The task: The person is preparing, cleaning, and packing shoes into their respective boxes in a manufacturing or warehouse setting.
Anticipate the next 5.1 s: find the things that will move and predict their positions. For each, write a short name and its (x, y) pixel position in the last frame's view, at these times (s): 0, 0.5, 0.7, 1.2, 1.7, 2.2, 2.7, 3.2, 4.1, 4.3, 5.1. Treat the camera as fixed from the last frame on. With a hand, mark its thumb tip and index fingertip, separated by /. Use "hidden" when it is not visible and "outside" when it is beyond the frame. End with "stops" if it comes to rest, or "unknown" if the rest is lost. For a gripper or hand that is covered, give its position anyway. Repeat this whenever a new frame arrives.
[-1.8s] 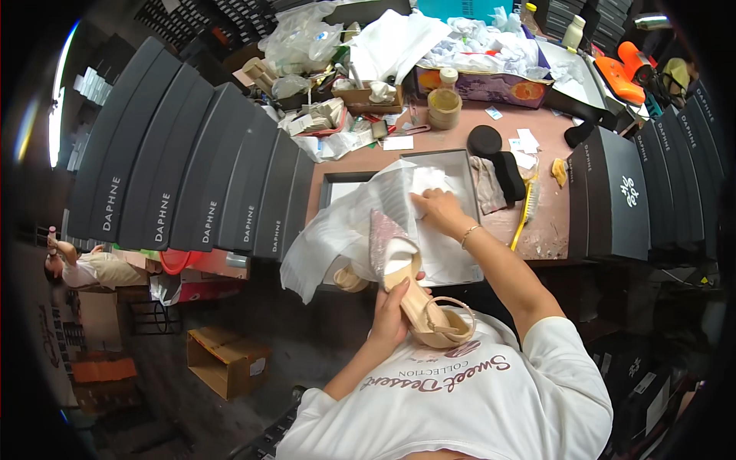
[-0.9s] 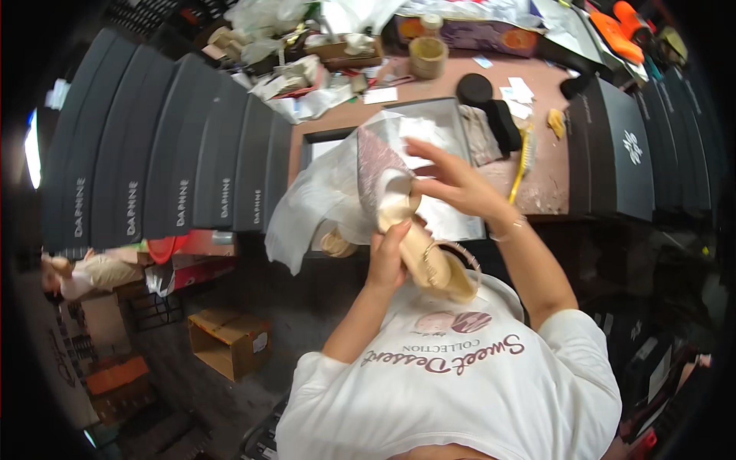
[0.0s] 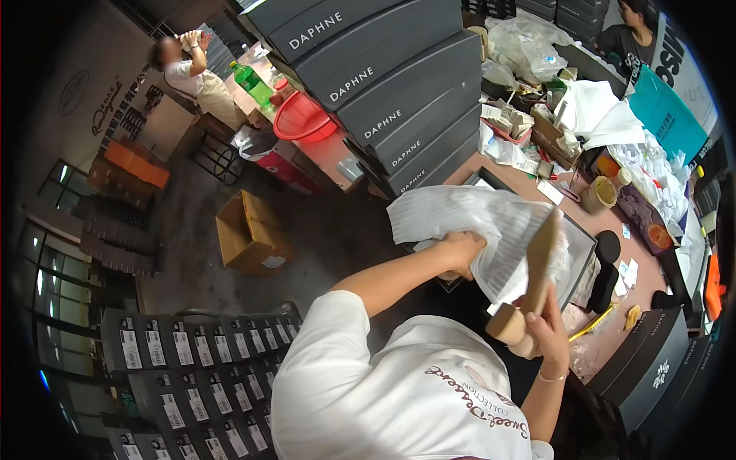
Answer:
pink glitter shoe with beige heel: (531, 282) (501, 267) (502, 267) (500, 264) (517, 262) (567, 295) (560, 262) stops
pink glitter shoe with beige heel: (449, 271) (452, 265) (450, 272) (427, 256) (441, 283) (518, 279) (509, 299) (515, 287) (505, 305) (498, 314) (496, 310)
small yellow cleaning sponge: (633, 315) (633, 315) (633, 315) (633, 315) (633, 315) (633, 315) (633, 315) (636, 316) hidden hidden (556, 265)
left hand: (472, 273)/(476, 245) (467, 276)/(468, 251) (468, 273)/(464, 254) (450, 258)/(449, 240) (415, 300)/(443, 298) (489, 307)/(504, 311) (510, 256)/(527, 283) (516, 248)/(535, 271) (507, 275)/(523, 290) (499, 276)/(516, 289) (495, 270)/(514, 286)
right hand: (526, 313)/(540, 273) (503, 266)/(508, 242) (503, 266)/(508, 243) (497, 266)/(505, 245) (514, 281)/(516, 251) (549, 332)/(546, 303) (536, 288)/(554, 264) (630, 315)/(637, 319) (497, 308)/(504, 308) (485, 311)/(492, 312) (551, 274)/(553, 275)

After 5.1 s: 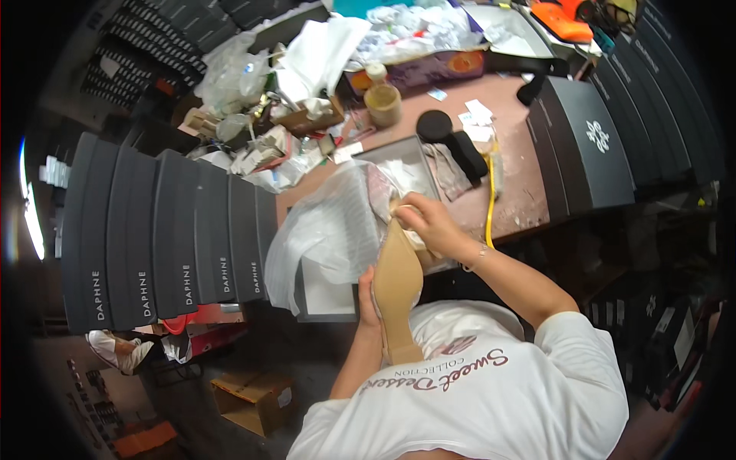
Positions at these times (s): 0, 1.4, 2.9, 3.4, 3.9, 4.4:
pink glitter shoe with beige heel: (398, 287) (390, 259) (390, 265) (380, 291) (377, 292) (386, 302)
small yellow cleaning sponge: (396, 207) (385, 71) hidden hidden hidden hidden
left hand: (363, 266)/(393, 253) (358, 241)/(382, 231) (352, 250)/(375, 236) (342, 277)/(368, 262) (344, 278)/(371, 261) (352, 275)/(380, 258)
right hand: (401, 217)/(404, 214) (387, 84)/(380, 67) (389, 160)/(382, 154) (387, 296)/(385, 293) (362, 279)/(360, 269) (393, 301)/(395, 296)

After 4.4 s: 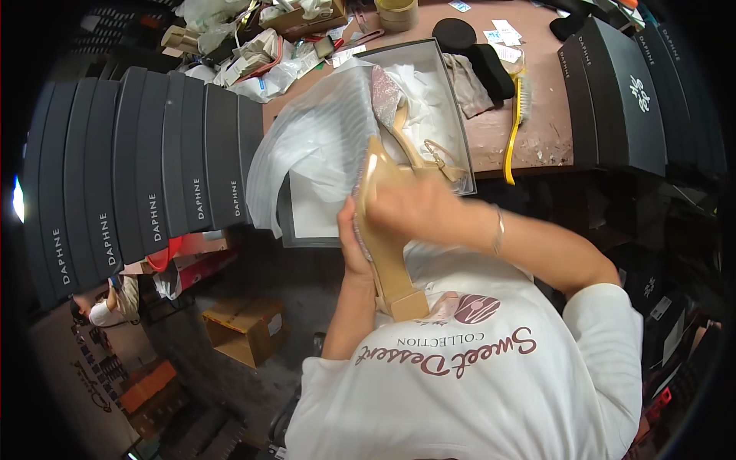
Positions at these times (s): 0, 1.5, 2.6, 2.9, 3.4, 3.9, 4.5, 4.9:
pink glitter shoe with beige heel: (405, 127) (392, 108) (400, 180) (432, 210) (428, 186) (429, 183) (424, 204) (435, 186)
pink glitter shoe with beige heel: (385, 230) (374, 221) (309, 146) stops
left hand: (346, 196)/(381, 176) (327, 188)/(363, 167) (424, 200)/(433, 189) (457, 240)/(456, 229) (455, 242)/(453, 236) (453, 240)/(450, 234) (449, 240)/(450, 234) (456, 244)/(455, 237)
right hand: (394, 230)/(398, 224) (405, 146)/(411, 141) (473, 185)/(471, 180) (427, 165)/(440, 158) (412, 215)/(394, 208) (406, 200)/(394, 191) (440, 167)/(433, 156) (418, 185)/(409, 169)

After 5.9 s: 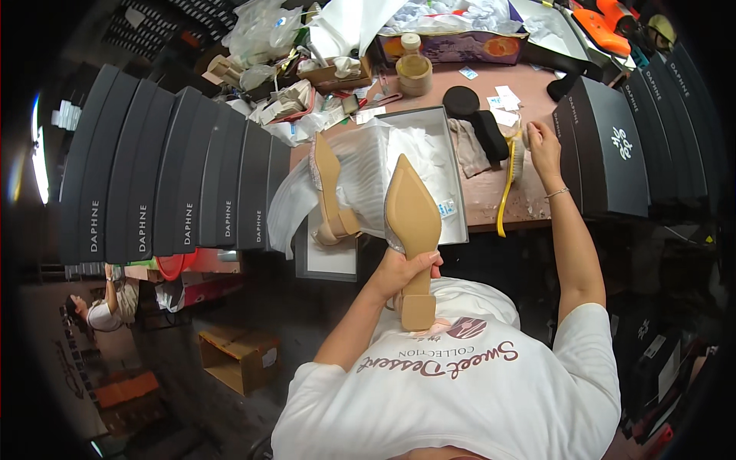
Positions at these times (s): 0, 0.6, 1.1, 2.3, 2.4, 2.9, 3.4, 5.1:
pink glitter shoe with beige heel: (414, 233) (386, 193) (362, 200) (403, 229) (398, 234) (353, 214) (378, 226) (495, 212)
small yellow cleaning sponge: (528, 135) (516, 142) (516, 142) (441, 286) (436, 279) (536, 141) stops
white fabric shoe bag: (421, 155) (421, 155) (421, 155) (421, 155) (421, 155) (421, 155) (421, 155) (407, 178)
left hand: (436, 254)/(436, 255) (407, 196)/(417, 204) (386, 192)/(400, 199) (428, 226)/(434, 235) (426, 228)/(432, 237) (345, 196)/(354, 173) (350, 213)/(383, 207) (385, 211)/(380, 207)
right hand: (530, 124)/(532, 122) (462, 228)/(454, 223) (433, 264)/(432, 263) (469, 282)/(460, 270) (453, 297)/(446, 287) (467, 237)/(458, 223) (436, 285)/(438, 208) (501, 262)/(486, 211)

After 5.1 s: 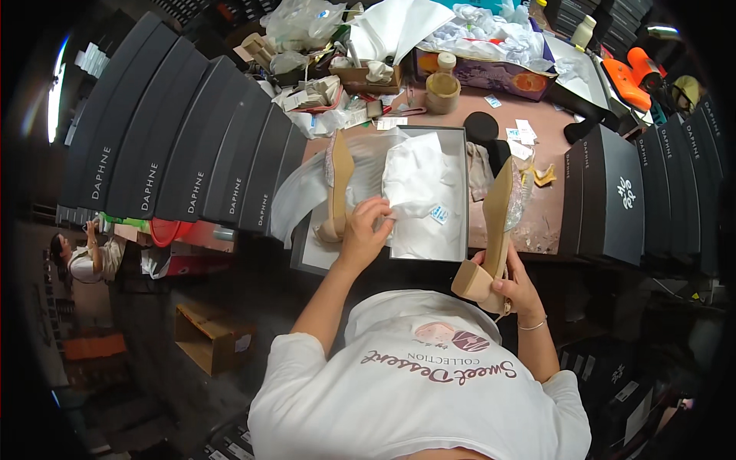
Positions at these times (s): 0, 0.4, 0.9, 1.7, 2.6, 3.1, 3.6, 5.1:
pink glitter shoe with beige heel: (497, 236) (464, 250) (462, 254) (484, 240) hidden hidden hidden (556, 215)
white fabric shoe bag: (416, 190) (405, 196) (406, 192) (446, 176) (468, 208) (451, 207) (537, 203) (557, 192)
white fabric shoe bag: hidden hidden hidden hidden hidden hidden (430, 201) (380, 204)
left hand: (391, 218)/(386, 213) (390, 176)/(390, 166) (365, 153)/(369, 139) (444, 187)/(446, 172) (452, 319)/(449, 278) (356, 190)/(366, 175) (489, 280)/(491, 242) (344, 201)/(330, 204)
right hand: (497, 284)/(488, 234) (526, 308)/(463, 272) (490, 304)/(455, 246) (517, 239)/(472, 236) (485, 223)/(475, 198) (454, 276)/(454, 232) (519, 236)/(518, 219) (406, 268)/(397, 204)

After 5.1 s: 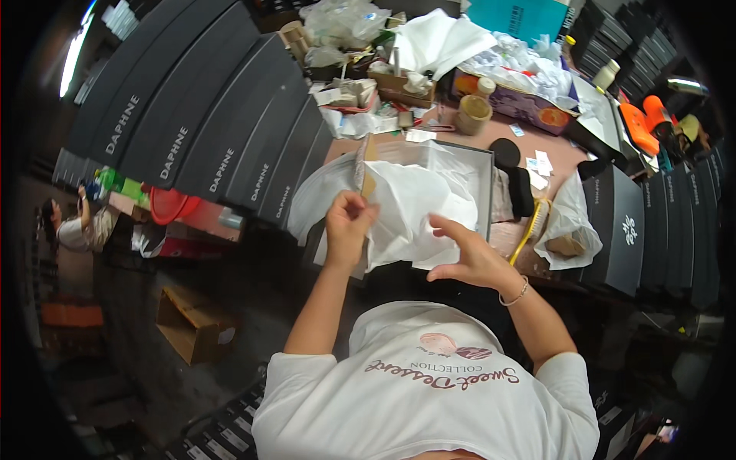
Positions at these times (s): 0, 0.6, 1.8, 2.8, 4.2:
pink glitter shoe with beige heel: (366, 172) (366, 172) (460, 217) (465, 230) (492, 230)
white fabric shoe bag: (414, 213) (387, 303) (447, 280) (442, 277) (445, 193)
left hand: (376, 206)/(363, 206) (372, 297)/(376, 286) (440, 261)/(439, 248) (425, 246)/(428, 233) (426, 180)/(434, 166)
right hand: (432, 279)/(431, 215) (402, 282)/(404, 264) (461, 275)/(457, 248) (510, 250)/(514, 228) (545, 231)/(511, 217)

